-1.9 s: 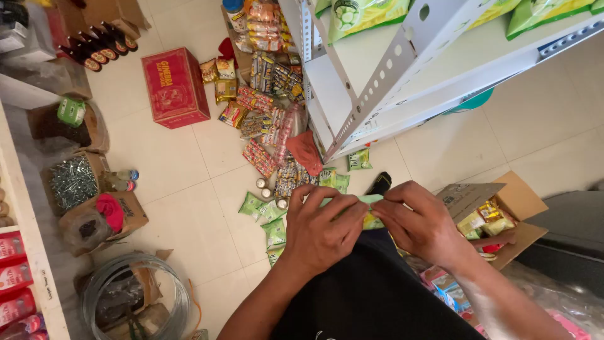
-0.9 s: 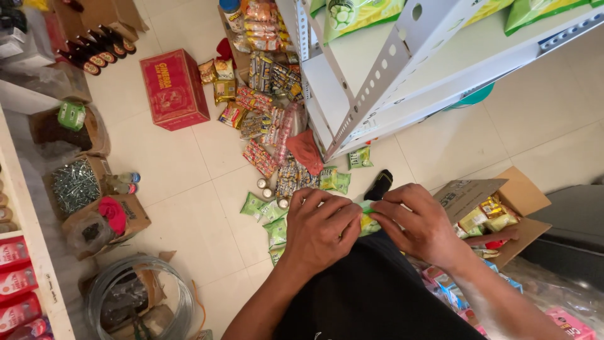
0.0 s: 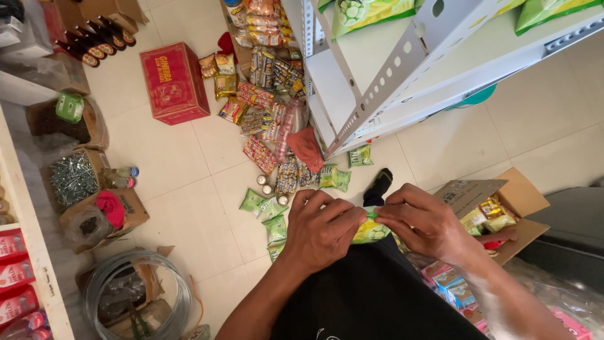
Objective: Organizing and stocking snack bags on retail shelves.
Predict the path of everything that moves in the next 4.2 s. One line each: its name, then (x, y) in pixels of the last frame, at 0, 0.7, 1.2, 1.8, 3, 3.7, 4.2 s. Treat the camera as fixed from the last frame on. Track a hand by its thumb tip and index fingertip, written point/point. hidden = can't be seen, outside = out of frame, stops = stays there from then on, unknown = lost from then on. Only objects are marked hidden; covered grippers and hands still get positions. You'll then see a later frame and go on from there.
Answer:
green Tater Thins snack bag: (368, 227) (368, 213) (365, 213) (362, 210) (361, 211) (359, 206) (363, 212)
right hand: (382, 220)/(377, 216) (385, 214)/(382, 214) (380, 222)/(382, 216) (374, 218)/(375, 216) (373, 219)/(375, 215) (362, 214)/(366, 212) (371, 214)/(374, 214)

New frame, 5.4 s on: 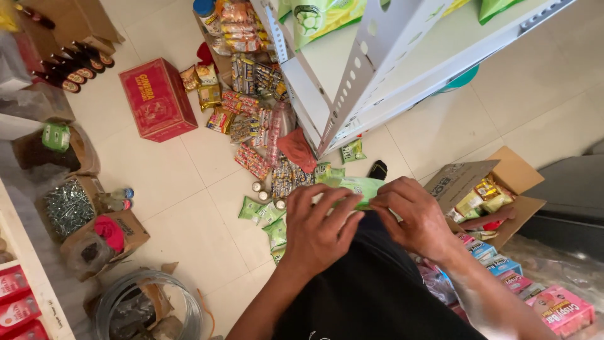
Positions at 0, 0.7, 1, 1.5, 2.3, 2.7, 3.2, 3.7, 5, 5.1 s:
green Tater Thins snack bag: (358, 193) (358, 199) (349, 186) (360, 206) (369, 204) (369, 205) (369, 207) (370, 204) (360, 188) (359, 187)
left hand: (363, 209)/(363, 195) (356, 203)/(357, 203) (369, 205)/(366, 202) (354, 207)/(355, 207) (368, 202)/(368, 204) (364, 207)/(366, 203) (368, 211)/(367, 207) (351, 198)/(352, 188) (321, 178)/(320, 163) (324, 185)/(330, 174)
right hand: (372, 206)/(374, 207) (381, 209)/(380, 204) (377, 206)/(376, 207) (387, 206)/(386, 202) (383, 211)/(380, 205) (383, 210)/(377, 203) (377, 211)/(374, 205) (390, 202)/(388, 185) (409, 177)/(401, 179) (406, 172)/(399, 172)

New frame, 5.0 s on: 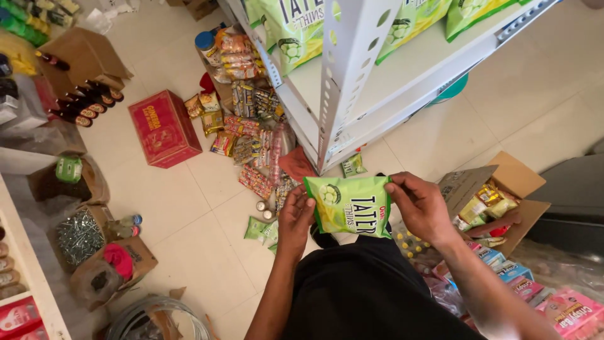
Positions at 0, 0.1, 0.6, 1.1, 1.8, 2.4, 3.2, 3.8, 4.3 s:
green Tater Thins snack bag: (348, 206) (348, 204) (330, 196) (325, 197) (334, 208) (333, 216) stops
left hand: (311, 200)/(309, 187) (315, 207)/(320, 196) (303, 206)/(311, 203) (297, 205)/(304, 203) (297, 202)/(288, 187) (318, 194)/(319, 199) (311, 198)/(311, 197) (313, 197)/(310, 199) (317, 207)/(313, 202)
right hand: (390, 188)/(384, 192) (388, 184)/(381, 185) (368, 215)/(369, 214) (363, 209)/(364, 211) (360, 212)/(361, 214) (378, 189)/(374, 196) (362, 196)/(359, 181) (354, 205)/(354, 185) (353, 198)/(354, 195)

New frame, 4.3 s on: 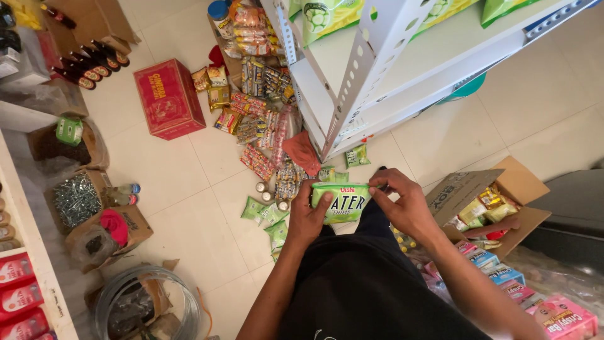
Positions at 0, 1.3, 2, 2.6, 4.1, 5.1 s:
green Tater Thins snack bag: (342, 203) (354, 207) (354, 206) (353, 203) (350, 201) (348, 196)
left hand: (330, 193)/(325, 188) (355, 197)/(352, 191) (358, 203)/(357, 193) (358, 198)/(361, 192) (358, 201)/(358, 197) (356, 201)/(359, 200)
right hand: (367, 189)/(369, 186) (361, 203)/(365, 194) (367, 200)/(362, 192) (366, 198)/(365, 192) (365, 203)/(361, 195) (366, 206)/(364, 196)

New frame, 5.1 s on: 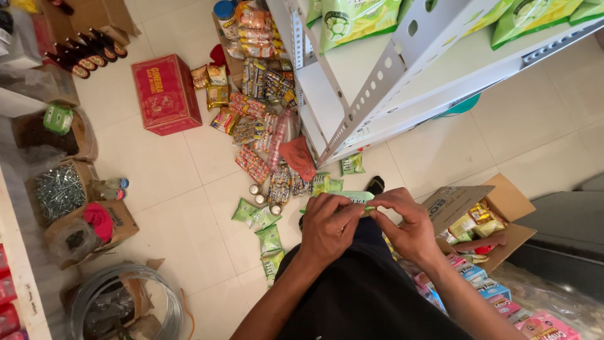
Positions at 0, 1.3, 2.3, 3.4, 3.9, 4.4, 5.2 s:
green Tater Thins snack bag: (353, 202) (354, 210) (357, 206) (354, 223) (353, 220) (355, 209) (359, 207)
left hand: (361, 208)/(364, 207) (349, 206)/(352, 202) (337, 208)/(339, 202) (349, 202)/(349, 197) (353, 202)/(353, 197) (356, 201)/(355, 187) (356, 202)/(360, 197)
right hand: (370, 213)/(369, 203) (376, 210)/(371, 193) (381, 200)/(377, 198) (369, 203)/(357, 203) (362, 201)/(357, 197) (363, 199)/(362, 194) (361, 202)/(362, 202)

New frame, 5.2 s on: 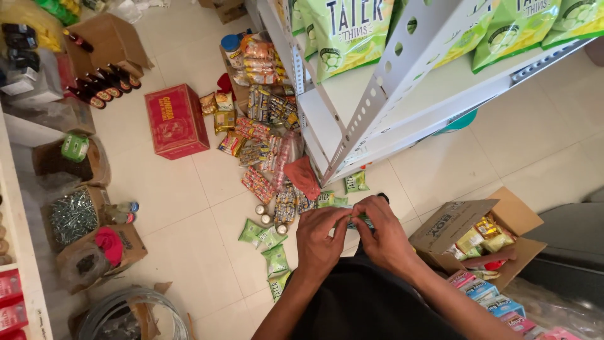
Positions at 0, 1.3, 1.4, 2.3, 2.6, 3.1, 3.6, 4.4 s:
green Tater Thins snack bag: (351, 221) (356, 232) (354, 228) (346, 208) (349, 207) (348, 207) (339, 200) (345, 229)
left hand: (348, 216)/(352, 210) (348, 210)/(352, 203) (349, 210)/(351, 203) (311, 178)/(314, 162) (346, 211)/(338, 191) (343, 214)/(329, 194) (332, 204)/(321, 185) (326, 195)/(330, 198)
right hand: (353, 215)/(354, 215) (367, 212)/(360, 212) (365, 213)/(361, 212) (382, 190)/(382, 184) (387, 184)/(389, 181) (361, 215)/(365, 197) (369, 207)/(370, 177) (360, 234)/(362, 215)

